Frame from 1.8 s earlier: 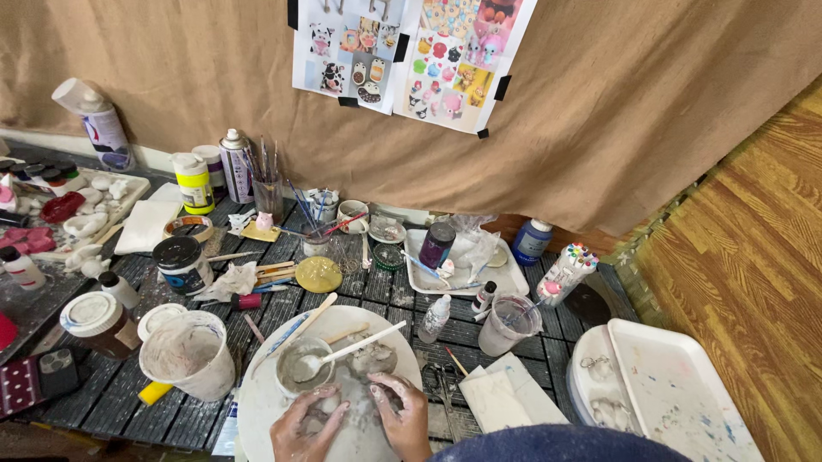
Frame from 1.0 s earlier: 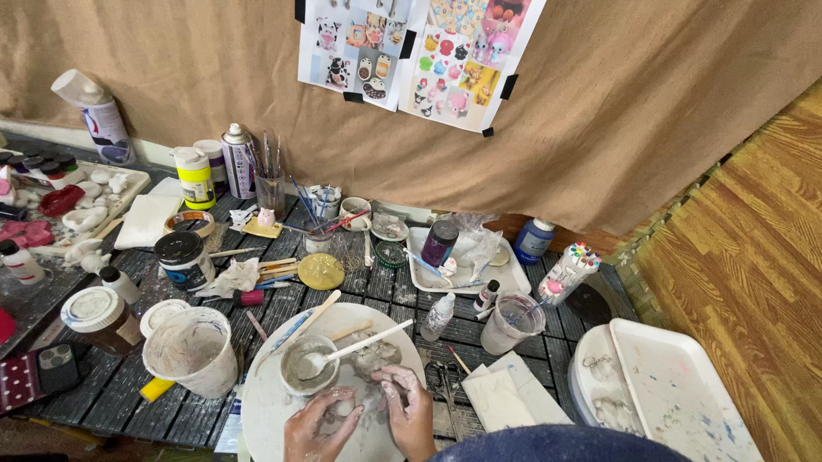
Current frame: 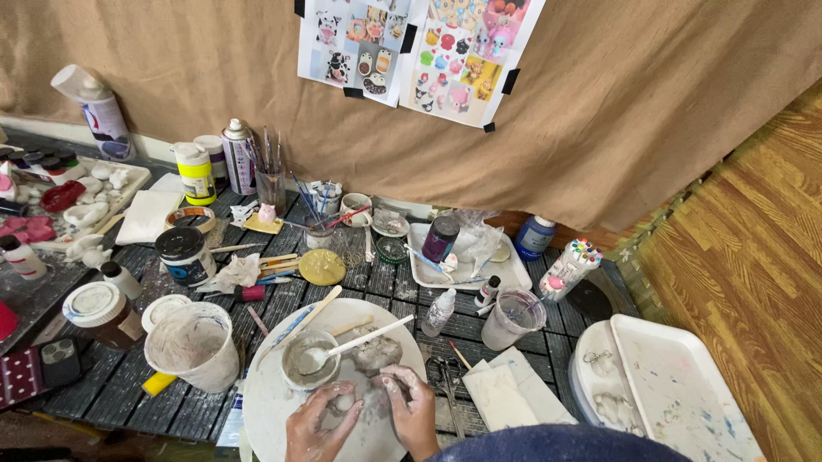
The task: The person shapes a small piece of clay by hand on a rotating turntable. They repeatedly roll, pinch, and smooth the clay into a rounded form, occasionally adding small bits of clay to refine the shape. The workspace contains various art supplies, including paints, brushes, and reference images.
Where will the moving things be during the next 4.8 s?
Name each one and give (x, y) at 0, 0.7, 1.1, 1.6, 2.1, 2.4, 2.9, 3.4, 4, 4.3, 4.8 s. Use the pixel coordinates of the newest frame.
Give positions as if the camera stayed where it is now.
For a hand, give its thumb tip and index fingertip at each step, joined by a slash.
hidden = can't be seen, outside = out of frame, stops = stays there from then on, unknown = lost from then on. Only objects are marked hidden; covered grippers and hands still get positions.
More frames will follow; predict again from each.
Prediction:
small rounded gray clay piece: (343, 402) (364, 410) (362, 414) (360, 411) hidden hidden hidden hidden hidden hidden hidden
tiny gray clay bit: hidden hidden hidden (379, 391) (372, 402) (365, 401) (362, 402) (363, 395) stops
left hand: (357, 407)/(347, 389) (370, 420)/(365, 398) (373, 427)/(368, 397) (368, 415)/(360, 392) (363, 418)/(368, 401) (360, 411)/(352, 399) (355, 410)/(355, 398) (360, 413)/(357, 397) (363, 413)/(359, 395) (363, 415)/(359, 395) (359, 409)/(356, 391)
right hand: (388, 380)/(386, 371) (394, 382)/(387, 374) (389, 383)/(381, 372) (387, 385)/(394, 375) (364, 408)/(373, 394) (372, 402)/(371, 393) (366, 407)/(371, 397) (372, 400)/(370, 389) (377, 396)/(373, 394) (376, 402)/(370, 395) (377, 398)/(377, 395)

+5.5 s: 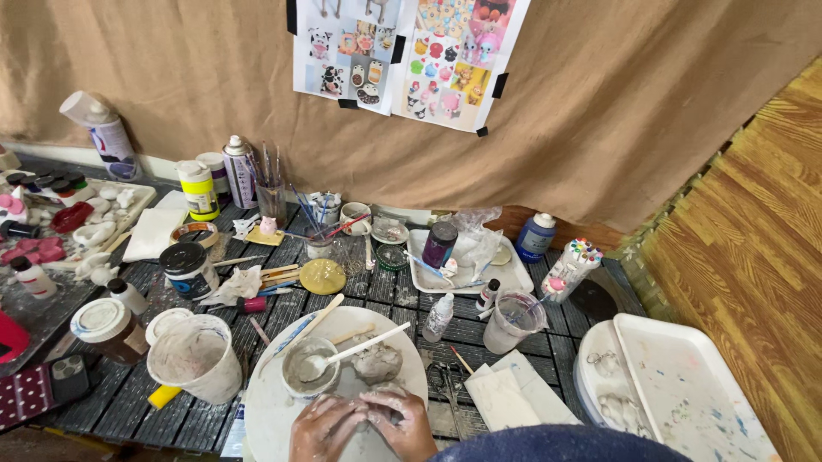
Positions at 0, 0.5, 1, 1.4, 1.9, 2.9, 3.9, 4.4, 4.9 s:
right hand: (368, 414)/(364, 397) (364, 416)/(361, 403) (365, 413)/(364, 401) (363, 421)/(361, 401) (393, 392)/(396, 384) (400, 387)/(393, 372) (399, 388)/(387, 382) (380, 416)/(382, 410) (379, 414)/(378, 405)

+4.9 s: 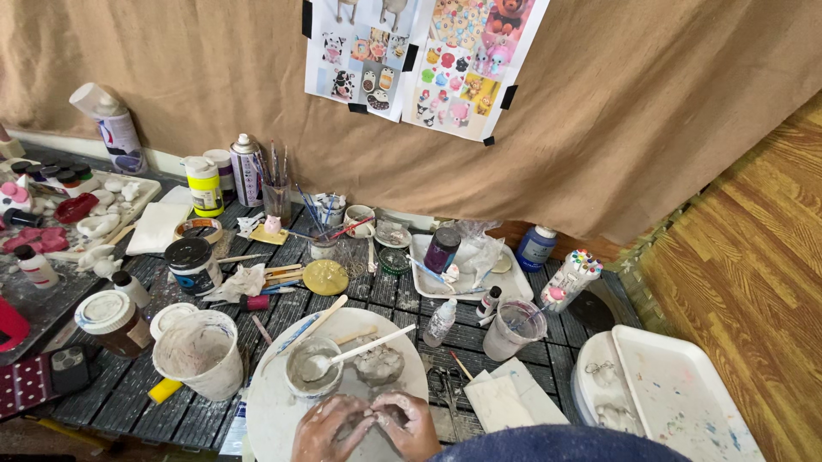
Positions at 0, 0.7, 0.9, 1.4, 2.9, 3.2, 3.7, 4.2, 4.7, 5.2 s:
tiny gray clay bit: (370, 412) (369, 408) (365, 412) (310, 400) (326, 401) (336, 408) stops
left hand: (368, 422)/(360, 405) (366, 421)/(364, 405) (365, 423)/(364, 408) (317, 404)/(315, 390) (336, 411)/(320, 373) (348, 421)/(335, 376) (347, 414)/(332, 385) (344, 411)/(332, 385) stops
right hand: (377, 415)/(376, 407) (370, 420)/(377, 407) (368, 421)/(376, 409) (405, 386)/(403, 379) (342, 413)/(333, 390) (352, 415)/(345, 401) (389, 395)/(389, 386) (399, 392)/(392, 381) (408, 384)/(409, 363) (406, 388)/(402, 386)

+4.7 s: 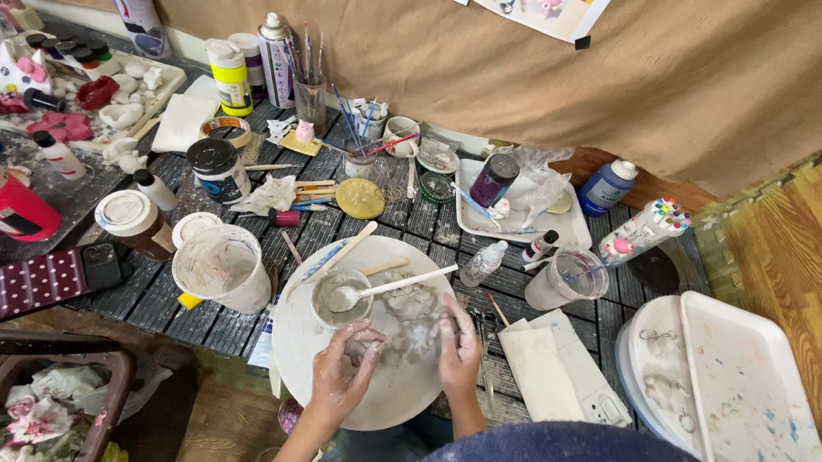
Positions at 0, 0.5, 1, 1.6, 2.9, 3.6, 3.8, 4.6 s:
tiny gray clay bit: (371, 341) (371, 343) (366, 342) (366, 343) (391, 347) (376, 398) (339, 386) (347, 402)
left hand: (374, 350)/(365, 322) (371, 350)/(365, 321) (364, 351)/(367, 322) (367, 351)/(367, 324) (384, 357)/(385, 344) (380, 407)/(379, 399) (341, 388)/(348, 384) (347, 402)/(354, 396)
right hand: (444, 326)/(447, 304) (441, 328)/(436, 326) (435, 329)/(444, 308) (428, 332)/(436, 312) (400, 350)/(400, 340) (437, 338)/(426, 334) (455, 381)/(455, 364) (398, 424)/(395, 400)

